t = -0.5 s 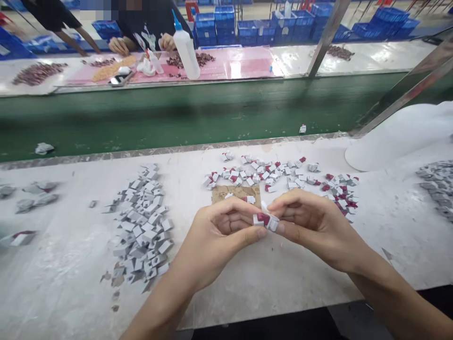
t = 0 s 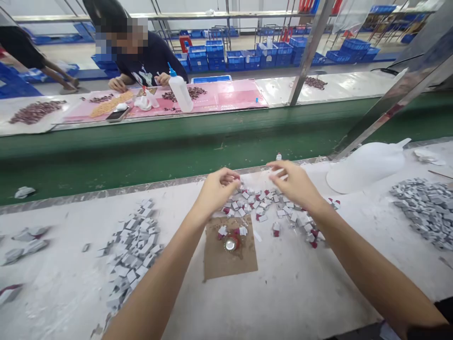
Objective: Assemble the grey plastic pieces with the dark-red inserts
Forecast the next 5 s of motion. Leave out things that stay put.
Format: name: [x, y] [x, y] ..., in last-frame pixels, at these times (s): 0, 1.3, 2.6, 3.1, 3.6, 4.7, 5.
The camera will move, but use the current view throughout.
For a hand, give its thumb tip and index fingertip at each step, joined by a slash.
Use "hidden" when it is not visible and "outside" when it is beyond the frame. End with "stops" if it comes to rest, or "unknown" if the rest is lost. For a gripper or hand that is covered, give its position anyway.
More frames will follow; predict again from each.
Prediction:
grey piece assembled with dark-red insert: [236, 180] [107, 191] stops
grey part with dark-red insert: [279, 158] [270, 259] [234, 249] [234, 247] [233, 245] [190, 207] hidden
grey plastic block: hidden [140, 304] [205, 259] [212, 251] [230, 244] hidden hidden
grey part with dark-red insert: hidden hidden [274, 179] [274, 179] [274, 179] [270, 167] [269, 164]
left hand: [239, 182]/[240, 181] [151, 287]/[144, 280] [206, 261]/[205, 256] [217, 254]/[215, 248] [232, 246]/[236, 239] [191, 207]/[190, 207] [184, 224]/[184, 215]
right hand: [268, 178]/[263, 169] [280, 266]/[270, 258] [248, 249]/[234, 246] [245, 248]/[236, 241] [241, 246]/[239, 237] [277, 159]/[276, 154] [269, 170]/[267, 163]

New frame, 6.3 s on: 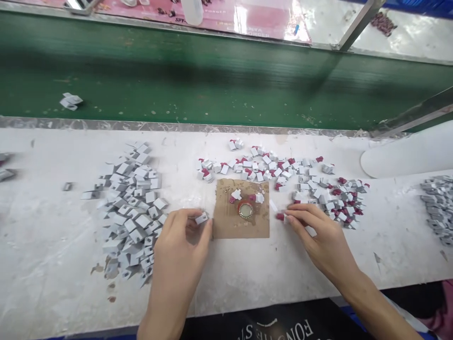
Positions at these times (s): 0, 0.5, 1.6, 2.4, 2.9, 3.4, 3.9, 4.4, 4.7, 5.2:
grey part with dark-red insert: [282, 217] [282, 217] [265, 210] [268, 227] [217, 180] hidden hidden hidden hidden hidden
grey plastic block: [202, 218] [202, 222] [249, 209] [259, 224] hidden hidden hidden hidden hidden hidden
grey part with dark-red insert: hidden [371, 123] [371, 123] [371, 123] [326, 119] [286, 177] [282, 222] [260, 216] [251, 217] [261, 211]
grey plastic block: hidden hidden hidden hidden hidden hidden [164, 225] [206, 218] [203, 218] [233, 212]
left hand: [207, 220]/[203, 218] [205, 225]/[206, 219] [254, 213]/[256, 206] [261, 225]/[265, 223] [212, 185]/[210, 183] [185, 210]/[184, 202] [164, 229]/[163, 218] [207, 221]/[209, 214] [201, 223]/[207, 216] [238, 213]/[237, 207]
right hand: [290, 216]/[283, 216] [292, 222]/[279, 217] [272, 209]/[267, 201] [268, 227]/[258, 219] [319, 120]/[319, 112] [289, 181]/[285, 172] [288, 226]/[283, 220] [266, 217]/[263, 211] [262, 218]/[252, 214] [268, 210]/[263, 203]

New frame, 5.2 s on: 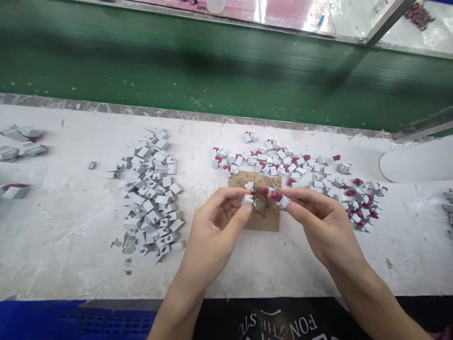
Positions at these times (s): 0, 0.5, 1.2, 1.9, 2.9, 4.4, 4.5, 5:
grey part with dark-red insert: [280, 198] hidden hidden [260, 95] [70, 64] stops
grey plastic block: [248, 200] [278, 195] [303, 202] [253, 97] [62, 66] stops
grey part with dark-red insert: hidden hidden hidden [352, 166] hidden [270, 208] stops
grey plastic block: hidden hidden hidden hidden [171, 213] [232, 206] [226, 203] [211, 207]
left hand: [252, 202]/[251, 196] [275, 197]/[274, 191] [277, 211]/[282, 208] [250, 94]/[247, 105] [182, 207]/[170, 196] [237, 205]/[229, 203] [230, 204]/[224, 199] [213, 211]/[215, 203]
right hand: [283, 201]/[278, 193] [292, 197]/[287, 190] [285, 213]/[280, 204] [346, 168]/[338, 160] unknown

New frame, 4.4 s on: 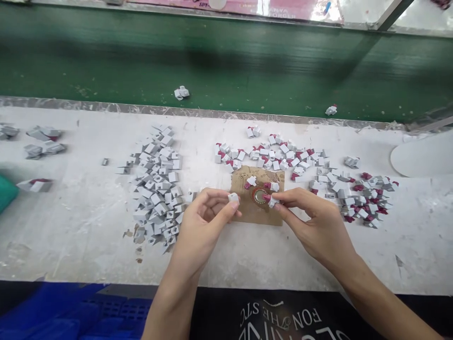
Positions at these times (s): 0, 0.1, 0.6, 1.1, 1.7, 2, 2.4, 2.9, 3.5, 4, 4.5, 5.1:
grey part with dark-red insert: [270, 200] [270, 199] [267, 198] hidden hidden [266, 119] [266, 93] [95, 82] stops
grey plastic block: [234, 198] [228, 196] [215, 200] hidden hidden [198, 139] [138, 108] [90, 83] stops
grey part with dark-red insert: [331, 110] [331, 110] [331, 110] [331, 110] [331, 110] [331, 110] [286, 97] [299, 202] [299, 205] [300, 196] [277, 198] [281, 187]
grey plastic block: hidden hidden hidden hidden hidden hidden hidden hidden [168, 158] [226, 187] [236, 191] [253, 185]
left hand: [239, 198]/[231, 196] [232, 197]/[226, 193] [216, 205]/[218, 197] [267, 195]/[266, 187] [271, 205]/[277, 201] [254, 139]/[256, 134] [254, 103]/[254, 102] [212, 158]/[208, 148] [173, 154]/[177, 155] [223, 195]/[222, 192] [237, 196]/[236, 191] [257, 192]/[256, 187]
right hand: [278, 204]/[270, 201] [278, 204]/[272, 201] [277, 204]/[269, 201] [285, 193]/[280, 185] [276, 205]/[267, 201] [281, 124]/[266, 111] [279, 104]/[272, 102] [303, 208]/[296, 200] [307, 210]/[299, 209] [308, 206]/[298, 198] [286, 204]/[275, 200] [283, 192]/[279, 186]

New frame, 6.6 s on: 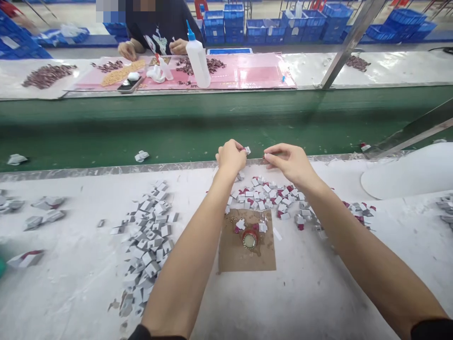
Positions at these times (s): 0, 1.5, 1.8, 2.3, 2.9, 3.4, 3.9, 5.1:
grey part with dark-red insert: [247, 150] [165, 163] stops
grey part with dark-red insert: [268, 156] [276, 246] [253, 247] [256, 249] [257, 243] [257, 236] [250, 153] [222, 157]
grey plastic block: hidden [197, 246] [209, 247] [213, 248] [246, 241] [251, 234] [246, 153] [217, 158]
grey part with dark-red insert: [365, 146] [365, 146] [365, 146] [365, 146] [365, 146] [365, 146] hidden [287, 249]
left hand: [243, 152]/[243, 151] [196, 251]/[197, 250] [208, 252]/[213, 253] [218, 249]/[216, 243] [257, 240]/[256, 233] [257, 235]/[261, 230] [246, 154]/[243, 151] [197, 234]/[196, 222]
right hand: [263, 156]/[263, 155] [288, 248]/[281, 249] [269, 247]/[260, 253] [269, 247]/[259, 246] [266, 240]/[262, 231] [267, 232]/[256, 227] [284, 153]/[285, 154] [300, 253]/[290, 252]

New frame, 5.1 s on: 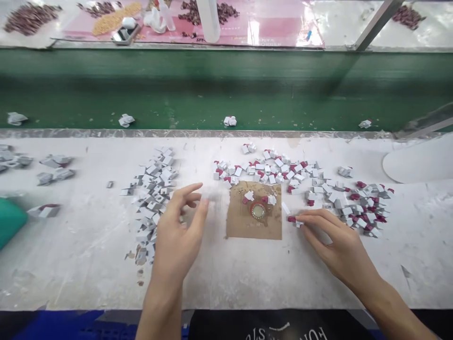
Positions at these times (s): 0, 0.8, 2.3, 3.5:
grey part with dark-red insert: [295, 220] [270, 214] [279, 211] [251, 119]
grey plastic block: hidden [217, 210] [271, 209] [246, 123]
grey part with dark-red insert: [365, 124] [365, 124] [365, 124] [296, 217]
left hand: [204, 199]/[202, 189] [220, 211]/[221, 208] [275, 214]/[278, 210] [234, 167]/[237, 158]
right hand: [307, 225]/[296, 223] [281, 216]/[269, 215] [283, 214]/[275, 208] [296, 221]/[294, 217]

